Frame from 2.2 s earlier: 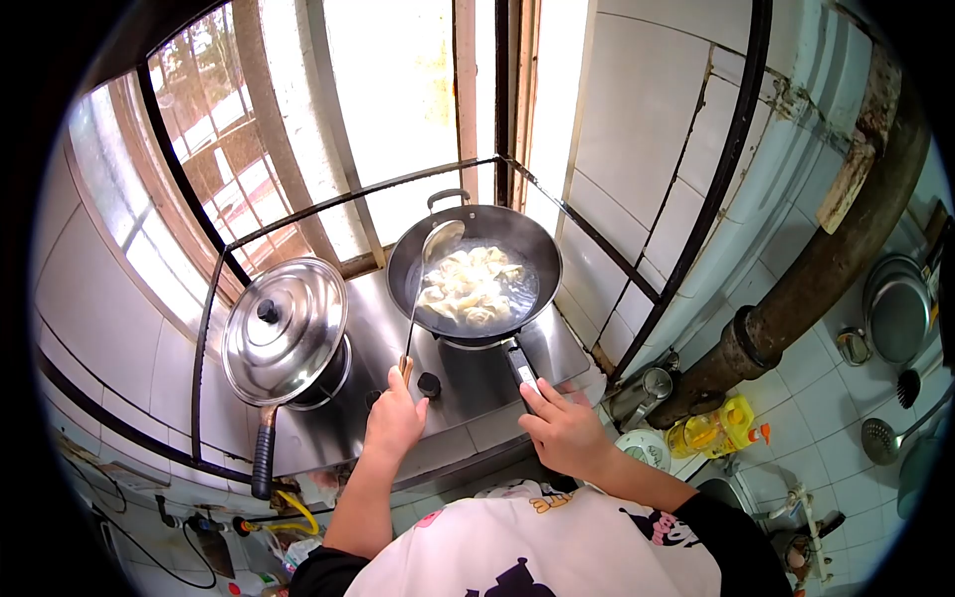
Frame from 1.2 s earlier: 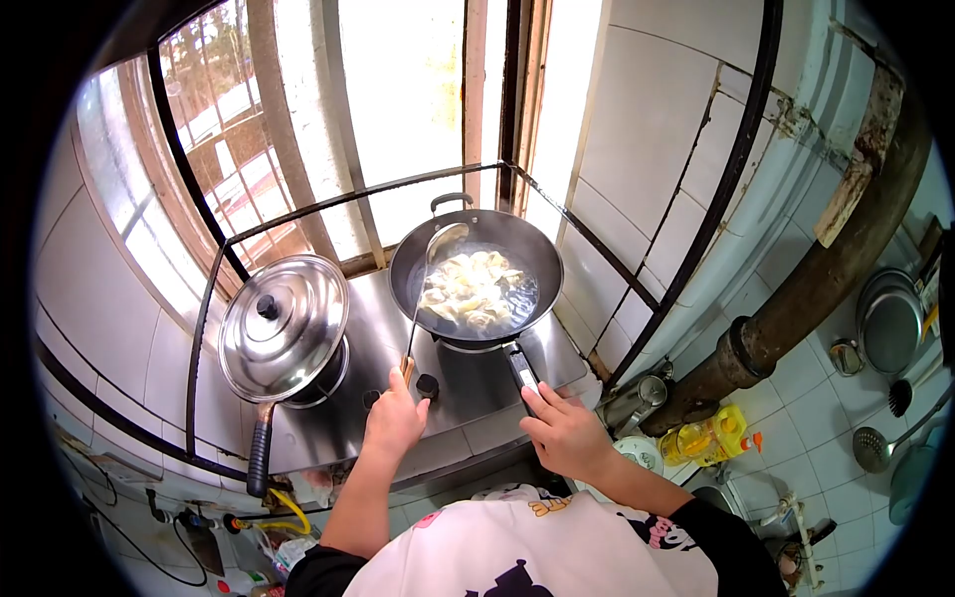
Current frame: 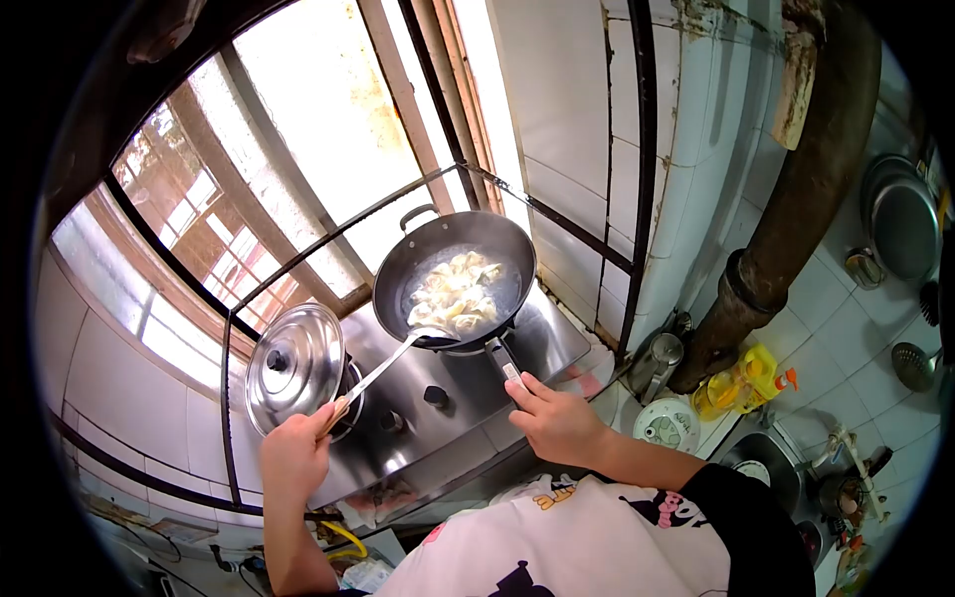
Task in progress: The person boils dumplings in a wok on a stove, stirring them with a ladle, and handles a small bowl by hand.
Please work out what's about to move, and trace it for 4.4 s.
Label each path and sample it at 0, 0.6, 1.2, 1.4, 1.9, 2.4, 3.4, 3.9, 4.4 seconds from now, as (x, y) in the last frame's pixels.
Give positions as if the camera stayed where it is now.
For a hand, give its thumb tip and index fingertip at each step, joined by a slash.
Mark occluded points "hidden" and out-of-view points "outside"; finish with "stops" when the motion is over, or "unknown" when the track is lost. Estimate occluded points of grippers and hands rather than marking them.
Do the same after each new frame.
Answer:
metal ladle with wooden handle: (391, 360) (438, 333) (435, 301) (423, 305) (404, 305) (393, 309) stops
left hand: (327, 439)/(330, 406) (394, 407)/(391, 374) (403, 374)/(405, 344) (392, 381)/(394, 351) (392, 395)/(379, 366) (403, 395)/(384, 371) (417, 399)/(384, 379) stops

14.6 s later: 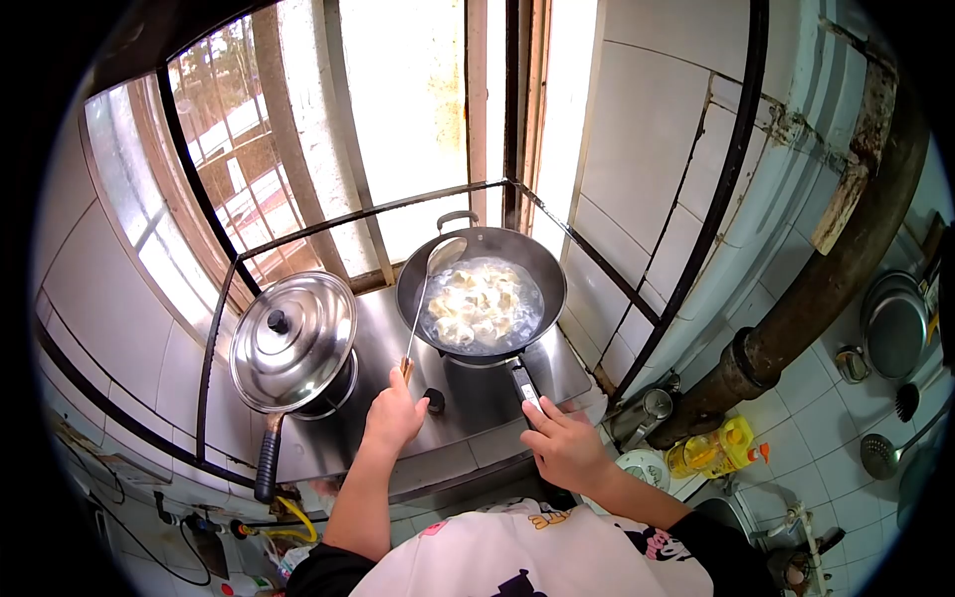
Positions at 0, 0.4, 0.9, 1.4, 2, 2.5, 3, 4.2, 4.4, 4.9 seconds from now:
metal ladle with wooden handle: (421, 301) (421, 303) (422, 302) (421, 302) (421, 302) (420, 301) (412, 324) (441, 323) (454, 311) (453, 293)
left hand: (425, 401)/(394, 372) (424, 401)/(393, 371) (424, 401)/(393, 371) (424, 401)/(393, 371) (424, 402)/(393, 372) (426, 400)/(394, 369) (361, 403)/(355, 366) (383, 379)/(386, 349) (400, 373)/(402, 343) (407, 348)/(415, 323)

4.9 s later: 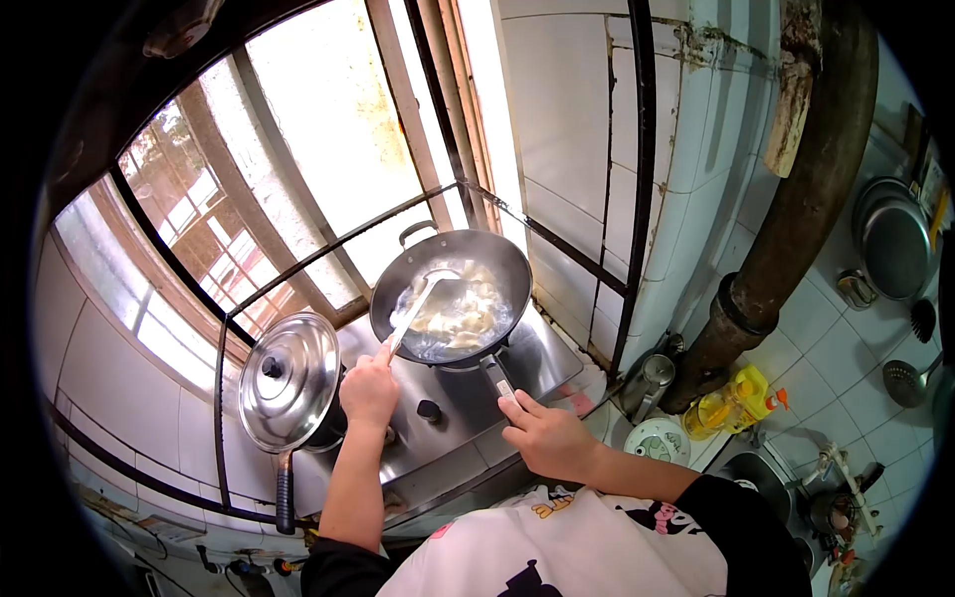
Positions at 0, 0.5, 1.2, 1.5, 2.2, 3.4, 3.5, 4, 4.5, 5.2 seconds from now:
metal ladle with wooden handle: (416, 306) (390, 345) (421, 330) (421, 316) (398, 319) (381, 341) (374, 339) (367, 368) (383, 345) (387, 339)
left hand: (384, 367)/(387, 342) (359, 409)/(361, 376) (389, 395)/(385, 368) (395, 381)/(388, 354) (390, 409)/(377, 384) (348, 408)/(346, 379) (340, 411)/(337, 379) (319, 434)/(329, 409) (355, 425)/(354, 395) (363, 413)/(359, 386)

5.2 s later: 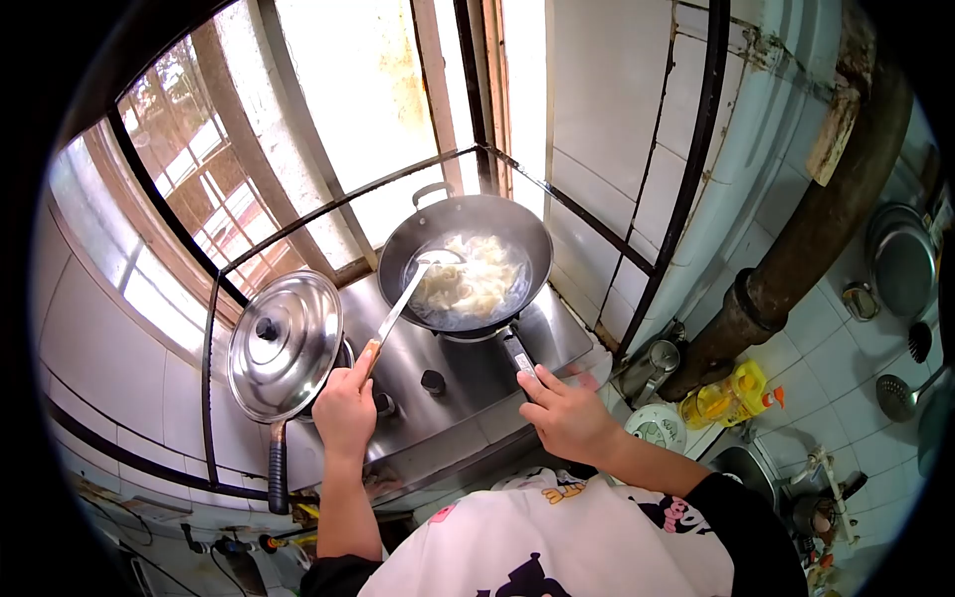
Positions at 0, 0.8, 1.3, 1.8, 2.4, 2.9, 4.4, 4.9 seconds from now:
metal ladle with wooden handle: (401, 303) (416, 300) (411, 285) stops
left hand: (369, 383)/(368, 352) (396, 382)/(382, 349) (410, 387)/(388, 358) (417, 395)/(387, 362) unknown

